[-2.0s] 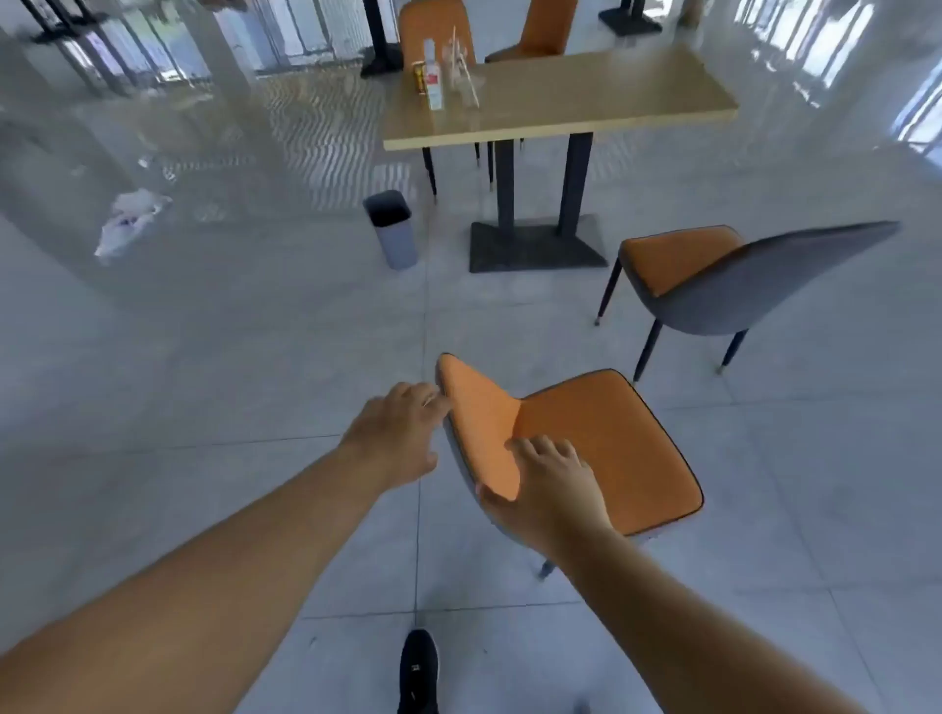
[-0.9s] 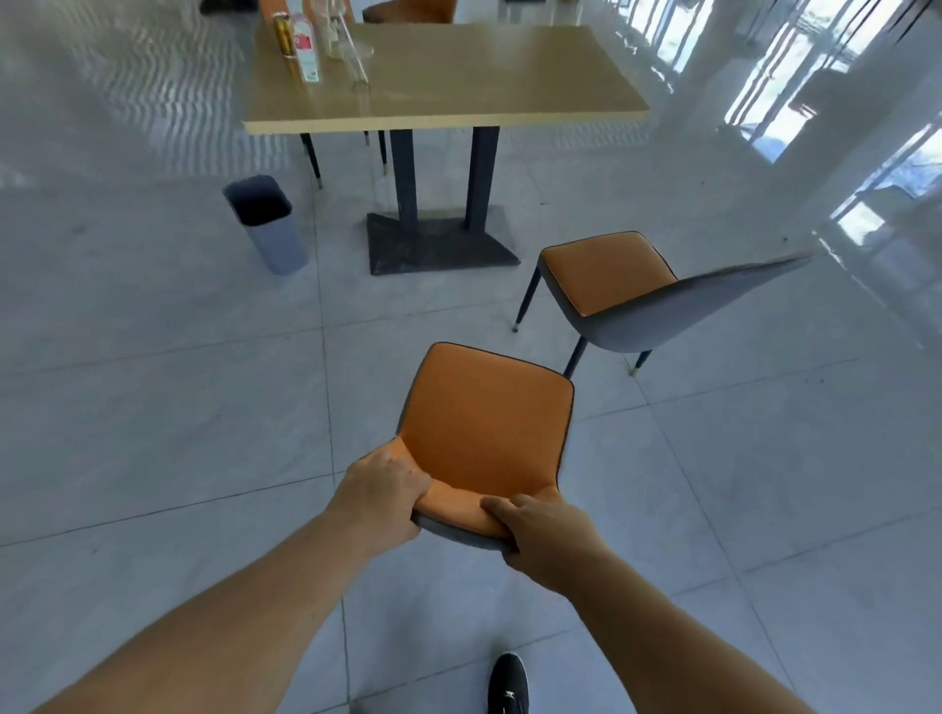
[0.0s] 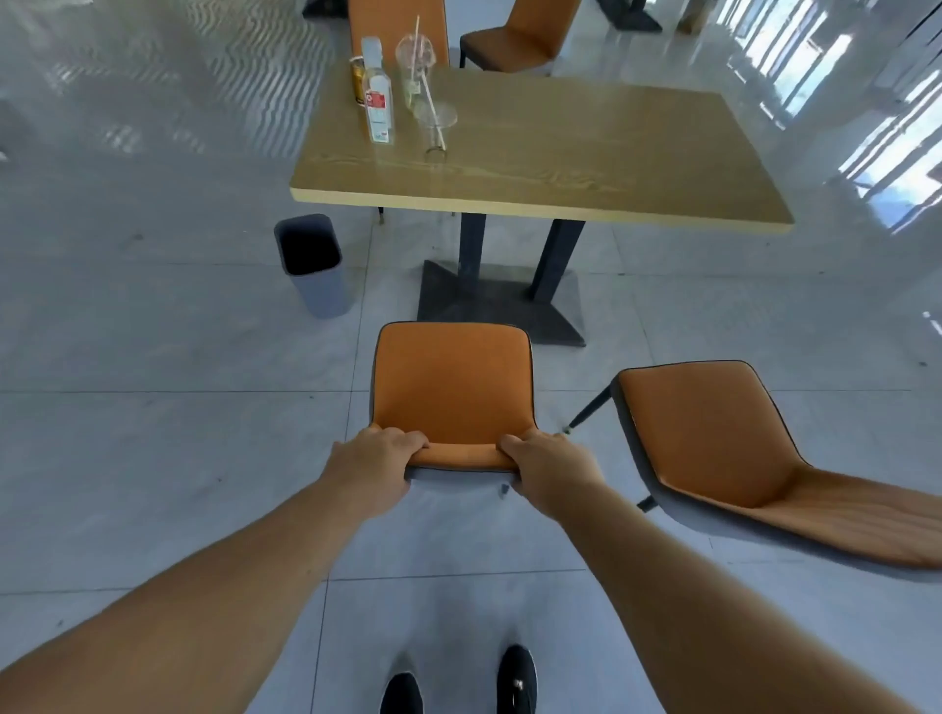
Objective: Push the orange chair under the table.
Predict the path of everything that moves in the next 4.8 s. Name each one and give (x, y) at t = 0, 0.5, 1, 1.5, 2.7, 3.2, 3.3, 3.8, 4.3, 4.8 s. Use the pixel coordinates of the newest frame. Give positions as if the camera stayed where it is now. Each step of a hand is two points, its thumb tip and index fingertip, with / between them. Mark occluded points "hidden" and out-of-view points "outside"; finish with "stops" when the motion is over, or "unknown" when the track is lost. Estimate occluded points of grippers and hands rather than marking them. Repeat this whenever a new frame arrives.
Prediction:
orange chair with gray back: (453, 405) (463, 324) (461, 306) (457, 320) (457, 320) (457, 320) (457, 320) (457, 320) (479, 303) (513, 278)
orange chair with gray back: (743, 464) (743, 464) (743, 464) (743, 464) (750, 449) (667, 345) (658, 329) (665, 308) (662, 295) (660, 284)
left hand: (410, 470)/(427, 447) (430, 351)/(442, 330) (426, 322)/(436, 305) (609, 413)/(593, 372) (911, 544)/(894, 510) (719, 377)/(719, 359) (701, 354)/(703, 337) (629, 324)/(617, 306) (529, 325)/(531, 313) (547, 333)/(545, 321)
right hand: (510, 472)/(509, 457) (514, 348)/(514, 338) (506, 327)/(510, 314) (693, 446)/(704, 424) outside/(922, 509) (767, 385)/(757, 372) (748, 361)/(738, 349) (721, 345)/(716, 331) (678, 329)/(673, 333) (654, 331)/(651, 333)

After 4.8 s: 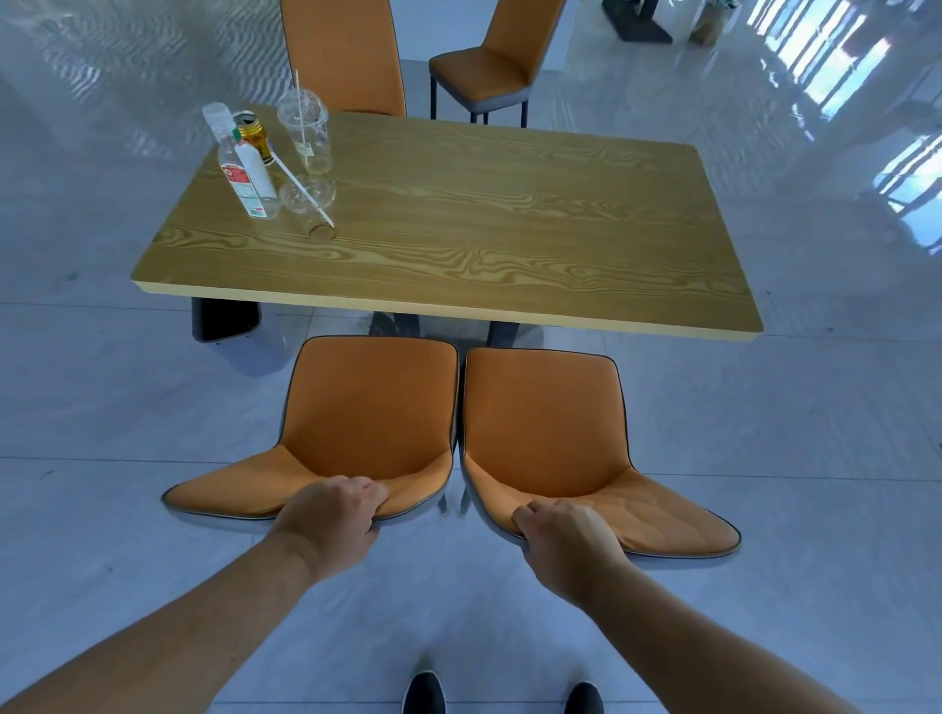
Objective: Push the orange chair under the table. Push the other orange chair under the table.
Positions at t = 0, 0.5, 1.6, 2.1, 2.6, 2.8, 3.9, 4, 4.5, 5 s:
orange chair with gray back: (361, 430) (350, 406) stops
orange chair with gray back: (552, 446) (589, 470) stops
orange chair with gray back: (495, 65) (495, 65) (495, 65) (495, 65) (495, 65) (495, 65) (495, 65) (495, 65) (499, 64) (528, 85)
left hand: (374, 532)/(376, 512) (659, 327)/(603, 265) outside outside outside outside outside outside outside outside
right hand: (524, 530)/(524, 526) (746, 365)/(783, 306) outside outside outside outside outside outside outside outside

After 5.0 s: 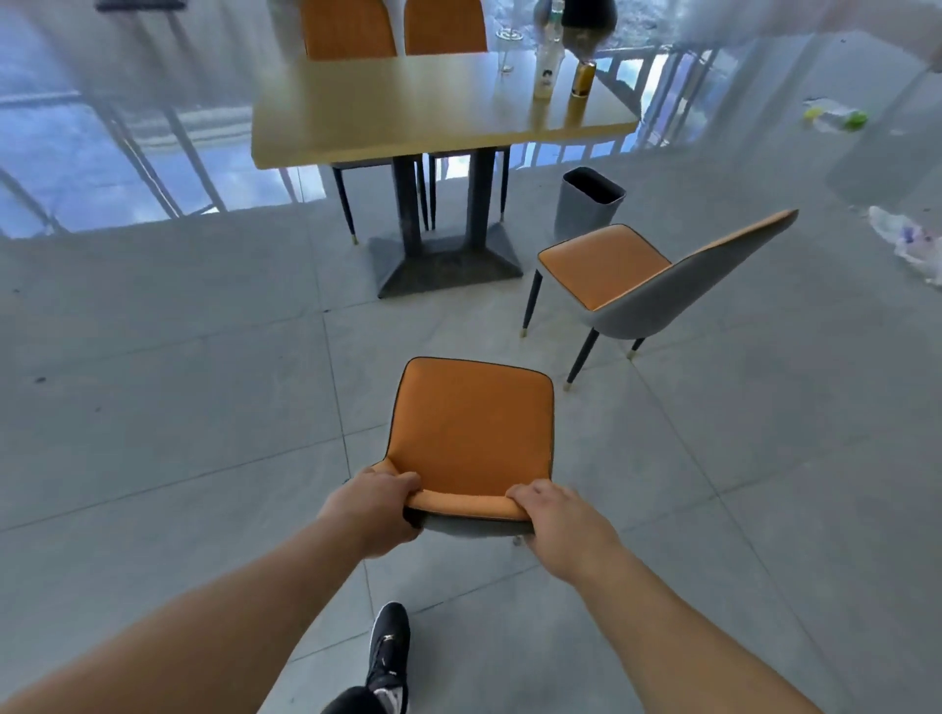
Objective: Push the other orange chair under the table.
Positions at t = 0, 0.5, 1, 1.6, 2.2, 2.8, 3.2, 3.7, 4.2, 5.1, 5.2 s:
orange chair with gray back: (468, 449) (434, 355) (436, 280) (425, 255) (412, 257) (412, 257) (412, 257) (412, 257) (420, 243) (432, 216) (435, 213)
orange chair with gray back: (633, 280) (633, 280) (633, 280) (633, 280) (633, 280) (653, 260) (606, 231) (561, 203) (567, 197) (547, 192) (547, 190)
left hand: (426, 520)/(423, 502) (410, 351)/(405, 339) (435, 242)/(427, 235) (421, 214)/(419, 201) (613, 176)/(584, 163) (745, 245)/(737, 233) (640, 215)/(641, 208) (579, 182)/(582, 174) (479, 191)/(473, 186) (483, 201)/(483, 193) (491, 196)/(484, 191)
right hand: (525, 522)/(506, 494) (489, 340)/(468, 327) (497, 230)/(477, 223) (482, 188)/(467, 186) (621, 174)/(614, 161) (776, 232)/(757, 224) (680, 216)/(674, 207) (624, 176)/(613, 172) (586, 181)/(581, 176) (564, 190)/(563, 185) (558, 190)/(561, 184)

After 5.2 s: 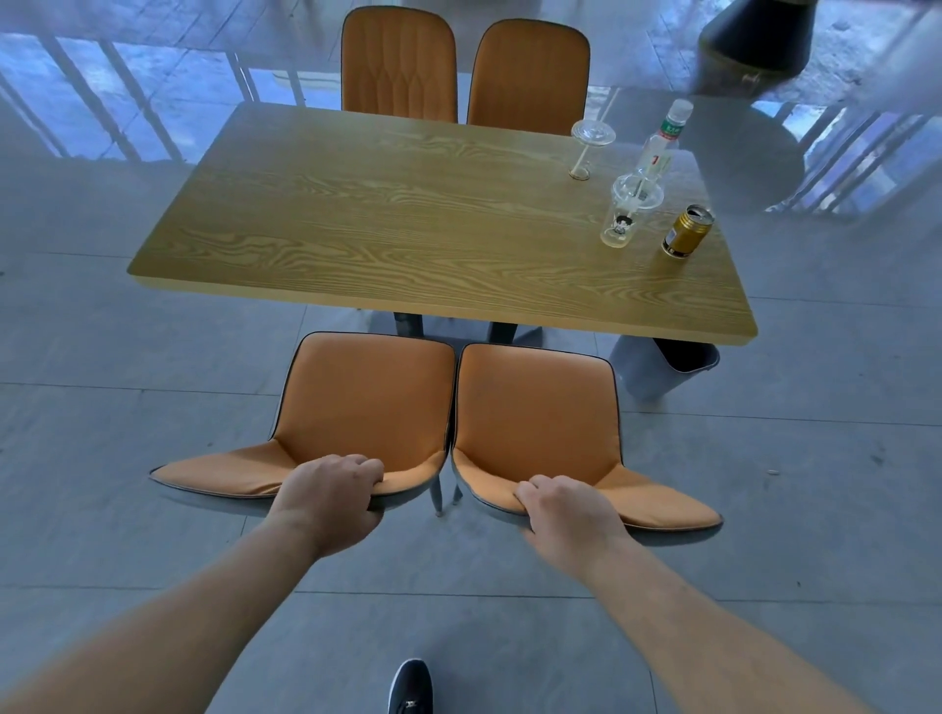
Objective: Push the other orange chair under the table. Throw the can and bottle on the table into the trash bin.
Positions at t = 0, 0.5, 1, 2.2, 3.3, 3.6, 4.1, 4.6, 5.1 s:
orange chair with gray back: (353, 421) (413, 410) stops
orange chair with gray back: (542, 434) (613, 453) stops
gold drink can: (687, 231) (687, 231) (687, 231) (687, 231) (687, 231) (687, 223) (734, 218) (750, 258) (706, 319)
clear bottle with white cap: (661, 149) (661, 149) (661, 149) (661, 149) (661, 149) (663, 153) (721, 169) (739, 211) (686, 283)
left hand: (381, 510)/(372, 497) (648, 353)/(594, 295) outside/(898, 252) (921, 96)/(871, 87) (736, 169)/(715, 189) (706, 202)/(687, 215) (742, 209)/(730, 208) (752, 252)/(738, 258) (707, 315)/(692, 326)
right hand: (515, 523)/(526, 509) (790, 387)/(817, 346) outside outside/(932, 28) (713, 132)/(669, 102) (682, 151)/(653, 138) (743, 171)/(715, 160) (758, 214)/(732, 206) (702, 283)/(675, 281)

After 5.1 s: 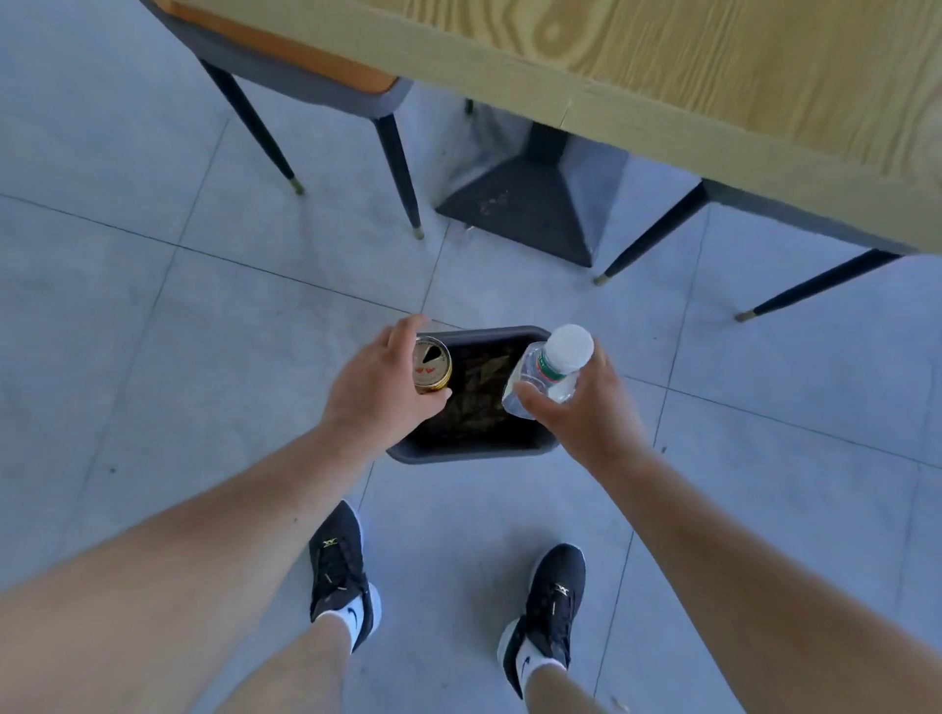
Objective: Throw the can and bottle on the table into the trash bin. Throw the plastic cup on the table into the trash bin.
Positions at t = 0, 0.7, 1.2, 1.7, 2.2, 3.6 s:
gold drink can: (428, 365) (495, 364) (495, 364) hidden hidden hidden
clear bottle with white cap: (545, 374) (483, 357) stops
dome-lid plastic cup with straw: outside outside outside outside outside (428, 386)
flat-lid plastic cup with straw: outside outside outside outside outside (530, 395)
left hand: (448, 393)/(419, 320) (482, 330)/(448, 274) unknown
right hand: (521, 387)/(558, 350) (540, 371)/(571, 318) unknown

